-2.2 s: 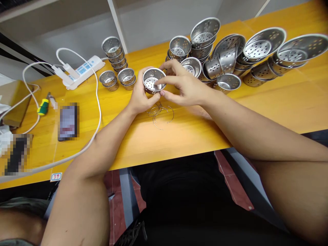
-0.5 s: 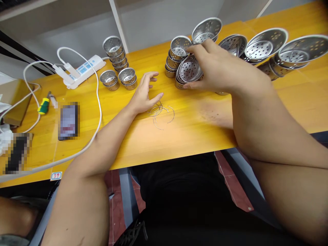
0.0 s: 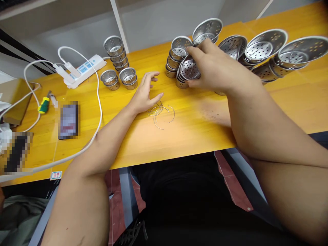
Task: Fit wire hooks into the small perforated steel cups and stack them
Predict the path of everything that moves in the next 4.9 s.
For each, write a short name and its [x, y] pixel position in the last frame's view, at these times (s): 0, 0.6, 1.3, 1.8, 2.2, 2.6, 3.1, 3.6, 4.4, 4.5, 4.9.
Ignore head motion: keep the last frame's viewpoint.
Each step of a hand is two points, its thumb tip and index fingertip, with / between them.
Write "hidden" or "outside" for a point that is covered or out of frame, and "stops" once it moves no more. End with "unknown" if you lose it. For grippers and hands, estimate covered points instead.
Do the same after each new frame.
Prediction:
small perforated steel cup: [191, 68] [196, 67] [199, 64] [202, 60] stops
small perforated steel cup: [128, 76] [128, 76] [128, 76] [128, 76] [128, 76] [131, 74] [135, 76] [143, 75] [145, 77] [145, 77] [145, 74]
thin curved wire hook: hidden hidden hidden hidden hidden hidden hidden [156, 109] [158, 89] [161, 85] [165, 82]
left hand: [161, 97]/[159, 75] [161, 97]/[159, 75] [161, 97]/[160, 76] [160, 97]/[160, 77] [162, 97]/[161, 77] [142, 79]/[127, 57] [143, 84]/[129, 68] [152, 83]/[138, 62] [157, 87]/[141, 67] [157, 87]/[141, 68] [154, 82]/[141, 60]
right hand: [187, 88]/[179, 55] [190, 88]/[185, 48] [190, 83]/[186, 56] [196, 81]/[192, 53] [191, 81]/[189, 47] [175, 77]/[170, 71] [165, 119]/[155, 102] [157, 107]/[156, 109] [157, 92]/[155, 92] [157, 89]/[156, 89] [160, 83]/[158, 81]

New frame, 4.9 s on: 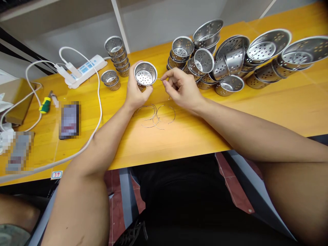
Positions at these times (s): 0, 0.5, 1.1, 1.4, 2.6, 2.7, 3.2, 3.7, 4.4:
small perforated steel cup: [146, 74] [149, 81] [152, 80] [154, 82] [155, 84] [155, 84] [155, 83] [152, 80] [154, 80]
left hand: [154, 83]/[142, 60] [161, 91]/[147, 71] [160, 91]/[150, 68] [163, 96]/[153, 73] [165, 98]/[158, 75] [165, 97]/[158, 76] [164, 96]/[156, 74] [161, 93]/[152, 69] [161, 95]/[151, 72]
right hand: [160, 83]/[159, 82] [161, 82]/[160, 80] [163, 80]/[161, 80] [162, 79]/[162, 80] [160, 90]/[165, 85] [160, 90]/[166, 84] [158, 90]/[162, 80] [157, 96]/[155, 84] [158, 94]/[156, 92]

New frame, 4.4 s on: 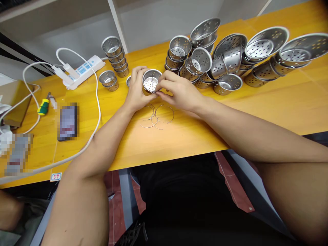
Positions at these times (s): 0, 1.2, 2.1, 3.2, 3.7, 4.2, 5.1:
small perforated steel cup: [152, 81] [159, 84] [162, 79] stops
small perforated steel cup: [130, 82] [145, 83] [148, 91] [143, 95] stops
small perforated steel cup: [108, 79] [108, 79] [109, 76] [133, 70] [141, 77] [141, 81] [139, 79]
left hand: [160, 95]/[149, 72] [152, 93]/[143, 68] [122, 73]/[97, 64] [144, 79]/[128, 57] [153, 89]/[139, 67] [154, 91]/[141, 71] [151, 88]/[137, 69]
right hand: [156, 94]/[154, 92] [157, 92]/[150, 80] [156, 102]/[151, 95] [148, 108]/[142, 102] [149, 107]/[146, 109] [157, 109]/[156, 112] [161, 117]/[159, 117]

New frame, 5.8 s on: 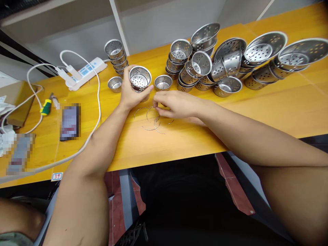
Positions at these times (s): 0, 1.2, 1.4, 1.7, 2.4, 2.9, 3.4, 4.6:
small perforated steel cup: [140, 78] [159, 87] [159, 87] [154, 84] [155, 86] [155, 85] [151, 80] [134, 68]
thin curved wire hook: [154, 109] [164, 77] [163, 77] [161, 83] [160, 86] [159, 86] hidden hidden
left hand: [151, 89]/[137, 68] [168, 107]/[158, 76] [167, 107]/[159, 77] [163, 100]/[157, 76] [164, 100]/[158, 76] [165, 99]/[159, 76] [161, 91]/[150, 67] [143, 77]/[126, 60]
right hand: [158, 109]/[157, 110] [160, 79]/[161, 80] [159, 78]/[161, 80] [157, 88]/[159, 86] [156, 92]/[164, 87] [156, 95]/[165, 89] [158, 91]/[155, 79] [160, 91]/[154, 75]

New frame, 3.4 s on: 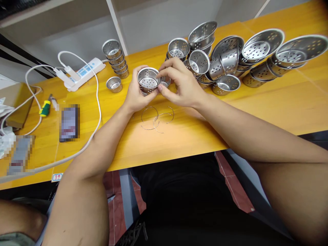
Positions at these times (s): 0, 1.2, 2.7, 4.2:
small perforated steel cup: [135, 90] [135, 90] [138, 81] [141, 78]
small perforated steel cup: [149, 80] [132, 68] [159, 78] [159, 78]
thin curved wire hook: hidden hidden [170, 114] [155, 94]
left hand: [159, 91]/[148, 67] [141, 77]/[124, 60] [146, 91]/[134, 68] [150, 92]/[137, 69]
right hand: [156, 90]/[152, 79] [158, 90]/[152, 74] [175, 114]/[161, 105] [153, 95]/[155, 96]

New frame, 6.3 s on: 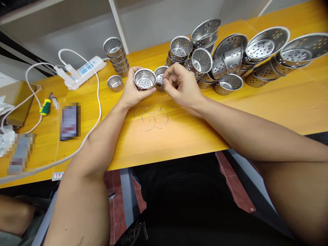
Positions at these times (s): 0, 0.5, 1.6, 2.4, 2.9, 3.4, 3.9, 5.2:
small perforated steel cup: [145, 80] [151, 81] [153, 84] [154, 84] [153, 82] [151, 80] [153, 80] [163, 69]
thin curved wire hook: [167, 82] [165, 76] [161, 84] [159, 85] [162, 79] hidden hidden hidden
left hand: [154, 93]/[143, 69] [158, 95]/[150, 72] [159, 96]/[158, 79] [162, 99]/[157, 80] [159, 98]/[153, 72] [159, 95]/[150, 69] stops
right hand: [156, 83]/[162, 81] [159, 77]/[162, 76] [160, 90]/[159, 83] [155, 94]/[163, 85] [158, 89]/[159, 79] [157, 93]/[155, 83] [155, 98]/[151, 84] [161, 78]/[161, 83]

